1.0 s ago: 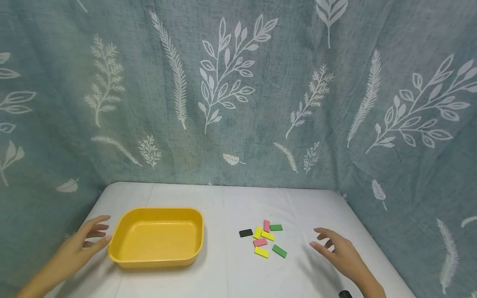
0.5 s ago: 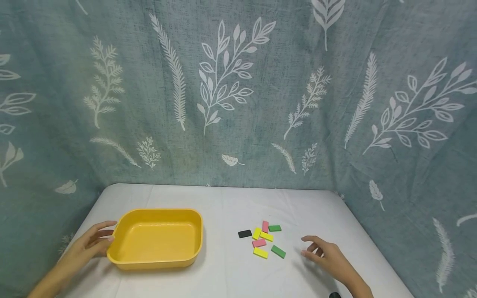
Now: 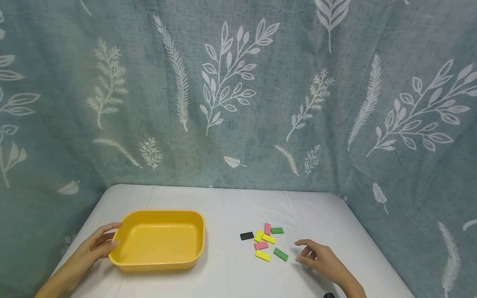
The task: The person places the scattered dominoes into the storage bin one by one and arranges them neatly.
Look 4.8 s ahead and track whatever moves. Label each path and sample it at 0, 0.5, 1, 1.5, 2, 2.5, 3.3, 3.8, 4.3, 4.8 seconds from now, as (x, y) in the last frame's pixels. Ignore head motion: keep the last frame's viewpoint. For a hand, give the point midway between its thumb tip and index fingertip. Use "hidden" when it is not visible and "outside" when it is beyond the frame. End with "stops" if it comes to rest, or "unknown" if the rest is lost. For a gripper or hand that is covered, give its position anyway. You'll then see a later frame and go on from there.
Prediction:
green domino: (281, 254) (281, 254) (280, 255) (280, 255) (280, 255) (283, 258) (279, 243) (271, 238) (261, 231) (249, 225)
right hand: (299, 249) (293, 253) (291, 258) (285, 250) (284, 252) (287, 254) (283, 242) (276, 236) (267, 231) (255, 226)

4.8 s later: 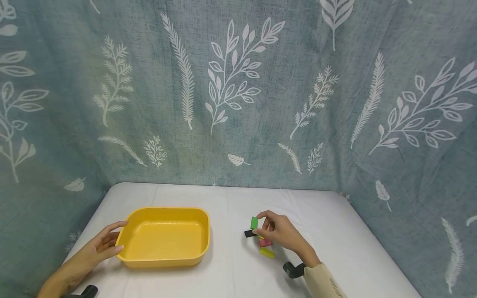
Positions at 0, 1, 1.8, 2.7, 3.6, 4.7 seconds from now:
green domino: (254, 223) (221, 216) (194, 216) (169, 220) (152, 221) (143, 229)
right hand: (260, 223) (228, 216) (202, 216) (179, 218) (162, 220) (153, 228)

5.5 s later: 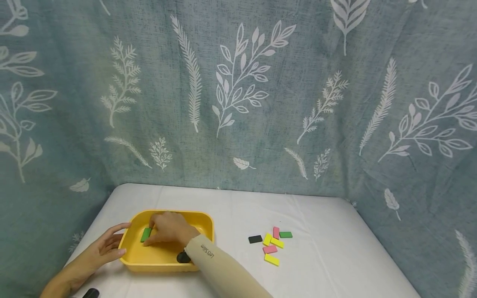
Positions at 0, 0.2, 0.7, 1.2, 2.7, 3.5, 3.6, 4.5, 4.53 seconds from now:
right hand: (157, 233) (158, 231) (175, 220) (191, 214) (279, 228) (296, 236) stops

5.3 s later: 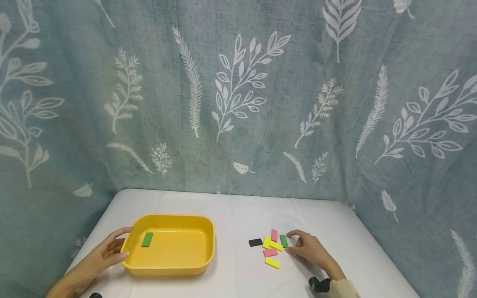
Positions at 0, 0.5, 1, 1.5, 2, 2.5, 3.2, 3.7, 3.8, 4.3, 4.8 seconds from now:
green domino: (284, 241) (284, 241) (285, 242) (285, 237) (274, 230) (260, 224) (246, 219) (235, 219) (233, 218) (221, 217) (206, 218)
right hand: (290, 240) (288, 240) (290, 241) (289, 236) (279, 230) (266, 224) (253, 220) (242, 219) (240, 218) (228, 217) (214, 218)

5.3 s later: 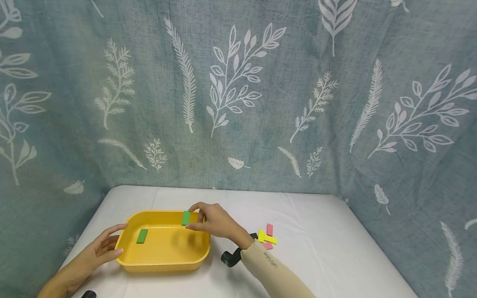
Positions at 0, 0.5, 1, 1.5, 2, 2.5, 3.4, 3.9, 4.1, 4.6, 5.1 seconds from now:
green domino: (186, 218) (176, 221) (168, 222) (161, 224) (159, 219) (154, 226) (151, 235) stops
right hand: (195, 217) (186, 219) (178, 221) (172, 222) (170, 218) (165, 224) (162, 232) (161, 232) (160, 232) (169, 223) (192, 218)

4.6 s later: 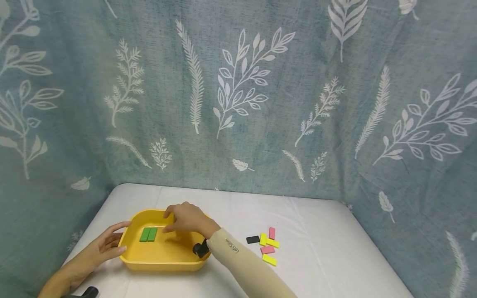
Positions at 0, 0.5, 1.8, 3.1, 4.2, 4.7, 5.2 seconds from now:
right hand: (172, 222) (195, 219) (271, 236) (282, 248) (281, 252) (278, 251) (275, 245)

